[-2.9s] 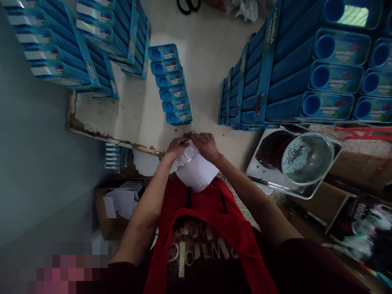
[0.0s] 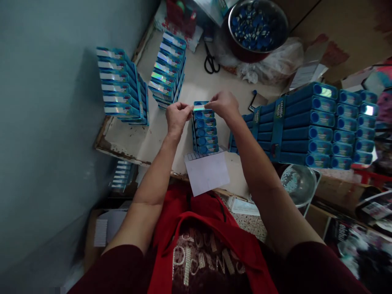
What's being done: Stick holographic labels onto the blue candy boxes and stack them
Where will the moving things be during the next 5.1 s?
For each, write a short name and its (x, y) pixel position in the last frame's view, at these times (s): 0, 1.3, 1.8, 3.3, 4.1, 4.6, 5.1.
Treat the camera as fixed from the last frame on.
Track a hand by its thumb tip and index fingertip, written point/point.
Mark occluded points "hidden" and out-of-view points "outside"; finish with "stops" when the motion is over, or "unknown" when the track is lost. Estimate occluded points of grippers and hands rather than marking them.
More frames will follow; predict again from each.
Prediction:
white-backed holographic label sheet: (208, 171) (208, 171) (208, 171) (208, 171) (209, 171) (208, 176) (207, 181)
left hand: (194, 105)/(191, 108) (205, 98)/(203, 103) (188, 100)/(200, 112) (195, 111)/(190, 115) (190, 147)/(186, 147) (207, 162)/(206, 159) (218, 159)/(218, 159)
right hand: (204, 105)/(208, 105) (200, 76)/(211, 95) (208, 82)/(202, 99) (206, 111)/(208, 106) (221, 142)/(228, 142) (215, 162)/(221, 163) (225, 162)/(221, 157)

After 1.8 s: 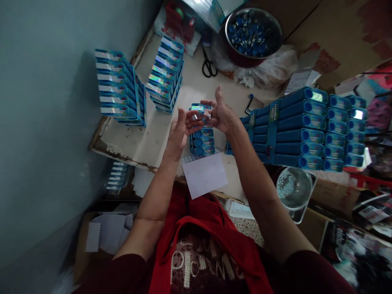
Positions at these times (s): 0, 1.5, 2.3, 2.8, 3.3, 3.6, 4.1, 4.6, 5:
white-backed holographic label sheet: (205, 174) (205, 174) (205, 173) (205, 178) (204, 183) (203, 183) (202, 183) (208, 177) (206, 178)
holographic label strip: hidden hidden hidden hidden hidden hidden hidden (234, 171) (225, 165)
left hand: (184, 101)/(197, 114) (192, 113)/(187, 117) (187, 149)/(183, 148) (203, 164)/(203, 161) (215, 162)/(215, 161) (214, 163)/(215, 164) (214, 164)/(215, 165) (222, 155)/(223, 158) (224, 163)/(216, 163)
right hand: (203, 85)/(199, 102) (202, 113)/(205, 108) (218, 144)/(225, 144) (212, 164)/(218, 165) (221, 164)/(218, 159) (220, 167)/(216, 163) (220, 168)/(217, 166) (238, 174)/(238, 176) (230, 167)/(231, 168)

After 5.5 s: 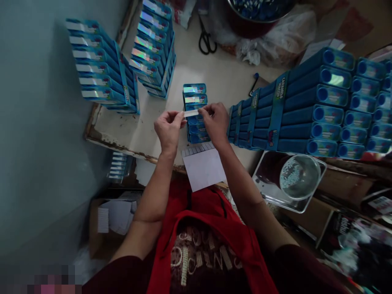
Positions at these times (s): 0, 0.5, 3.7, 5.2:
white-backed holographic label sheet: hidden hidden outside (363, 43)
left hand: (183, 111)/(181, 115) (181, 106)/(179, 111) (210, 164)/(211, 153) unknown
right hand: (200, 107)/(202, 113) (197, 105)/(200, 110) (315, 151)/(304, 150) (320, 55)/(319, 56)

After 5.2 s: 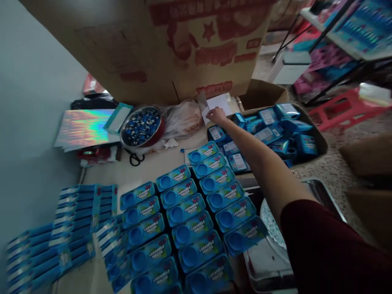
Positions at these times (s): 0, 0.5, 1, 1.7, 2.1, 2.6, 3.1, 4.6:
white-backed holographic label sheet: (216, 107) (208, 96) hidden outside outside outside outside outside
right hand: (207, 118)/(209, 117) (217, 78)/(211, 78) unknown

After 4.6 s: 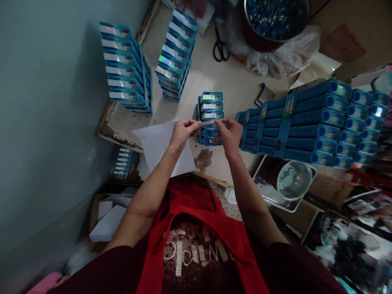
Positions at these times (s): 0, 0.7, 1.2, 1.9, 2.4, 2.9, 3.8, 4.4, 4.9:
white-backed holographic label sheet: (164, 149) (164, 149) (164, 149) (164, 149) (164, 149) (164, 149) (167, 163) (168, 170) (168, 171)
left hand: (205, 121)/(199, 127) (205, 123)/(200, 126) (205, 122)/(198, 126) (211, 140)/(203, 143) (204, 133)/(200, 136) (206, 132)/(200, 134) (173, 157)/(167, 146) (174, 150)/(174, 152) (173, 153)/(174, 153)
right hand: (215, 118)/(216, 124) (215, 123)/(215, 126) (217, 121)/(223, 124) (216, 131)/(224, 128) (217, 132)/(225, 128) (215, 131)/(226, 127) (182, 145)/(184, 146) (175, 149)/(173, 145) (181, 158)/(177, 156)

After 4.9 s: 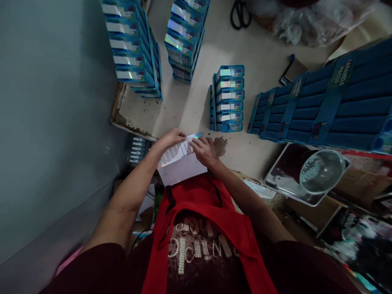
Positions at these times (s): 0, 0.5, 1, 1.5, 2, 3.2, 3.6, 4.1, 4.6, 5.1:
white-backed holographic label sheet: (181, 160) (173, 124) stops
holographic label strip: hidden hidden (228, 132) (228, 127) outside stops
holographic label strip: hidden hidden hidden hidden (242, 142) hidden (219, 99) (216, 94) (217, 83) (217, 84)
left hand: (185, 141)/(186, 141) (192, 115)/(192, 120) (218, 131)/(211, 135) (220, 126)/(214, 129) (213, 115)/(205, 115) unknown

